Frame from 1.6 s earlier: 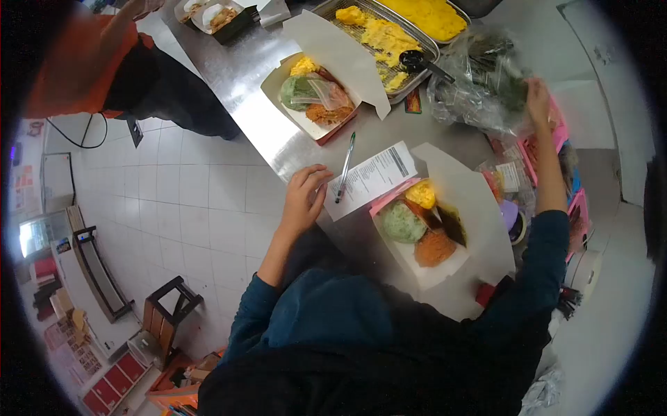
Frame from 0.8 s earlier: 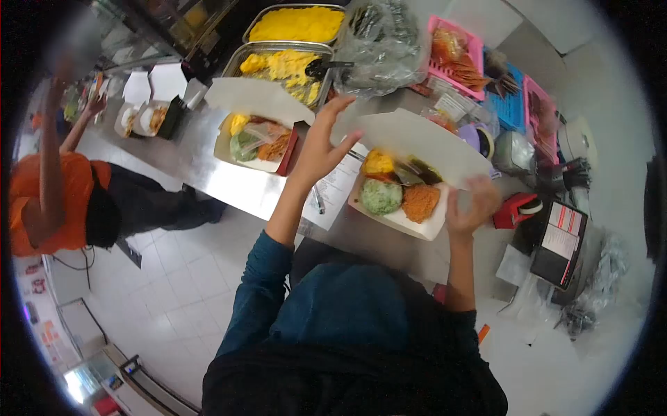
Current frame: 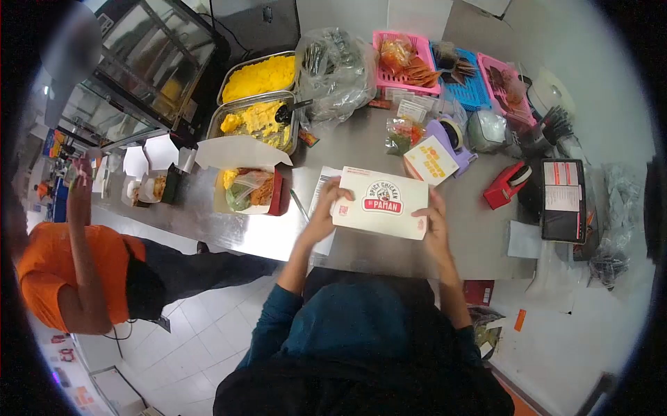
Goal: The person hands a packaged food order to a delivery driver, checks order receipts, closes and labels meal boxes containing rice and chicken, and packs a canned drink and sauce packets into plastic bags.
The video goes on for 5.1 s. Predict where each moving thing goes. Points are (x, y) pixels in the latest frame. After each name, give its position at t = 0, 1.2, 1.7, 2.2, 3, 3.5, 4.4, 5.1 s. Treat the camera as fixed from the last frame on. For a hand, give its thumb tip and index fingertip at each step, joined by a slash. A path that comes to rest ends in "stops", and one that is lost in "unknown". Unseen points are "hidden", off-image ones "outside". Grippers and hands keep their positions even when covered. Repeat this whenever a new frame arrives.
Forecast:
white and red chicken meal box: (248, 190) (248, 190) (248, 190) (248, 190) (248, 190) (248, 190) (267, 202) (285, 220)
green sauce packet: (397, 139) (397, 139) (397, 139) (397, 139) (397, 139) (397, 139) (397, 139) (364, 77)
left hand: (350, 208)/(352, 193) (347, 225)/(353, 200) (512, 193)/(506, 191) (493, 195)/(489, 194) (499, 221)/(496, 223) (373, 236)/(370, 241) (234, 217)/(231, 215) (245, 248)/(245, 244)
right hand: (419, 213)/(418, 199) (403, 241)/(400, 218) (398, 241)/(399, 231) (392, 240)/(393, 232) (394, 239)/(393, 234) (393, 238)/(390, 229) (433, 156)/(432, 149) (380, 64)/(383, 61)

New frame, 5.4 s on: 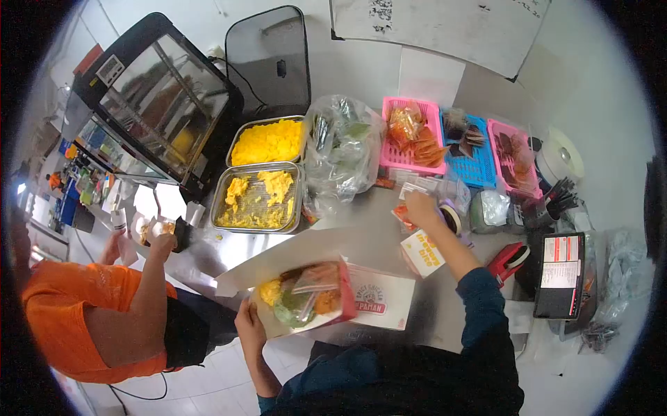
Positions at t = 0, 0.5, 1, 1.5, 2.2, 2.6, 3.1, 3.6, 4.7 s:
white and red chicken meal box: (302, 297) (355, 295) (370, 299) (372, 301) (369, 303) (370, 306) (365, 313) (370, 303) (364, 298)
red sauce packet: (402, 213) (412, 145) hidden hidden hidden hidden hidden hidden hidden
left hand: (253, 304)/(254, 297) (298, 286)/(298, 279) (317, 279)/(317, 270) (343, 247)/(338, 228) (325, 296)/(328, 286) (323, 280)/(327, 268) (302, 330)/(324, 299) (329, 323)/(335, 303) (410, 352)/(404, 335)
right hand: (408, 202)/(409, 193) (417, 151)/(424, 142) (430, 280)/(436, 265) (427, 269)/(438, 252) (424, 305)/(413, 295) (424, 295)/(420, 279) (407, 348)/(417, 306) (395, 333)/(400, 307) (383, 340)/(374, 332)

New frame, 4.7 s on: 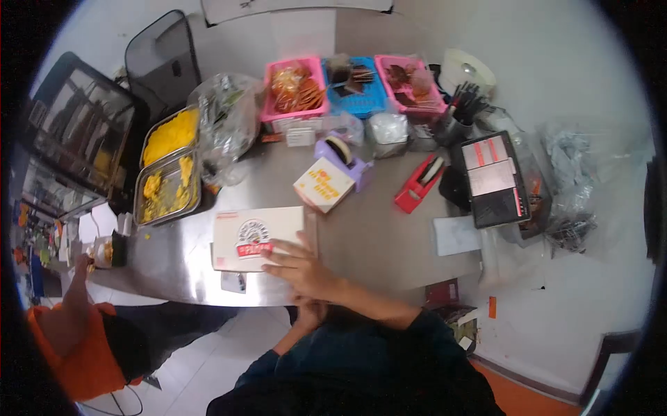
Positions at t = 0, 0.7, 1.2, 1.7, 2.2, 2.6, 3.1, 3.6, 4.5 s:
small white box with yellow lettering: (324, 185) (324, 185) (324, 185) (324, 185) (324, 185) (324, 185) (348, 208) (404, 245) (404, 245)
printed order receipt: (232, 280) (232, 280) (232, 280) (232, 280) (230, 238) (175, 222) (298, 249) (429, 243) (396, 251)
left hand: (328, 290)/(315, 273) (403, 168)/(398, 167) (284, 280)/(295, 283) (267, 267)/(272, 271) (225, 259)/(219, 253) (177, 259)/(167, 251) (296, 296)/(277, 265) (423, 200)/(417, 190) (394, 231)/(397, 197)
right hand: (280, 276)/(267, 269) (280, 275)/(268, 271) (270, 273)/(269, 273) (268, 274)/(264, 269) (296, 275)/(318, 246) (305, 258)/(311, 233) (357, 238)/(344, 217) (441, 248)/(456, 227) (403, 264)/(407, 232)

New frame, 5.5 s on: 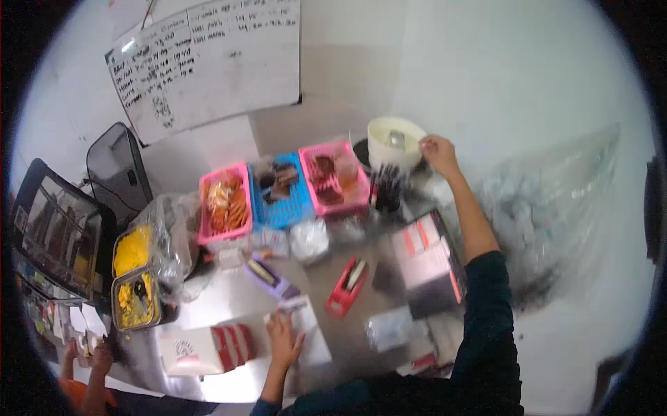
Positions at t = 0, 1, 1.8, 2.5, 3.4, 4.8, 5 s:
clear drink can with silver lid: (396, 138) (420, 101) (371, 177) (313, 263) (313, 263) (344, 315) (332, 321)
white charging cable: hidden hidden hidden (339, 102) (338, 111) (399, 209) (399, 209)
left hand: (303, 333)/(286, 312) (277, 318)/(267, 306) (289, 323)/(287, 315) (238, 311)/(241, 309) (322, 187)/(327, 180) (364, 411)/(332, 389) outside/(331, 403)
right hand: (421, 146)/(421, 146) (427, 103)/(427, 104) (337, 268)/(305, 258) (312, 102)/(313, 107) (320, 141)/(325, 143) (391, 406)/(357, 327) outside/(344, 346)

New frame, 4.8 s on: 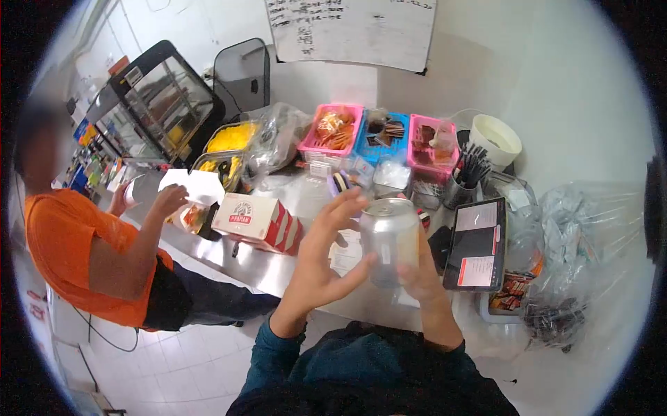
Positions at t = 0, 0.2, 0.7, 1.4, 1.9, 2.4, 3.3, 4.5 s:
clear drink can with silver lid: (391, 241) (379, 239) (381, 245) (400, 230) (421, 196) (404, 214) (390, 280) (354, 269)
left hand: (373, 257)/(366, 205) (361, 269)/(358, 218) (360, 278)/(358, 222) (363, 253)/(372, 240) (361, 279)/(360, 265) (317, 396)/(314, 398) (328, 300)/(320, 286) (349, 305)/(320, 231)
right hand: (396, 270)/(403, 202) (368, 279)/(388, 202) (368, 286)/(388, 205) (394, 264)/(415, 190) (429, 206)/(433, 185) (391, 227)/(398, 206) (397, 276)/(386, 270) (376, 250)/(348, 234)

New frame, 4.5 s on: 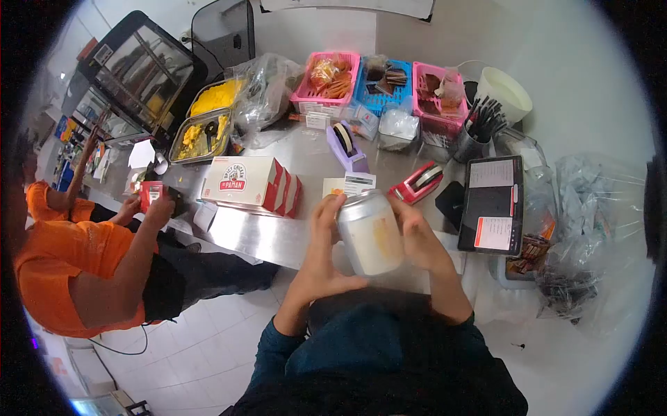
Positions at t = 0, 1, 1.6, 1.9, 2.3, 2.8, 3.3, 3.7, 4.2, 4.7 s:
clear drink can with silver lid: (370, 234) (307, 230) stops
clear plastic bag: hidden (438, 252) (438, 252) (434, 250) (417, 256) (414, 253) (405, 240) (422, 246) (407, 256) (385, 263)
left hand: (372, 282)/(335, 196) (322, 245)/(312, 233) (469, 297)/(478, 292) (421, 246)/(417, 235) (418, 252)/(416, 247) (414, 246)/(410, 238) (396, 227)/(391, 222) (428, 280)/(426, 262) (391, 272)/(389, 268) (376, 259)/(378, 262)
right hand: (412, 221)/(368, 197) (468, 291)/(467, 291) (501, 300)/(502, 297) (466, 309)/(467, 301) (420, 274)/(430, 236) (418, 269)/(428, 231) (410, 264)/(423, 227) (427, 258)/(421, 230) (421, 264)/(407, 246) (395, 260)/(395, 250)

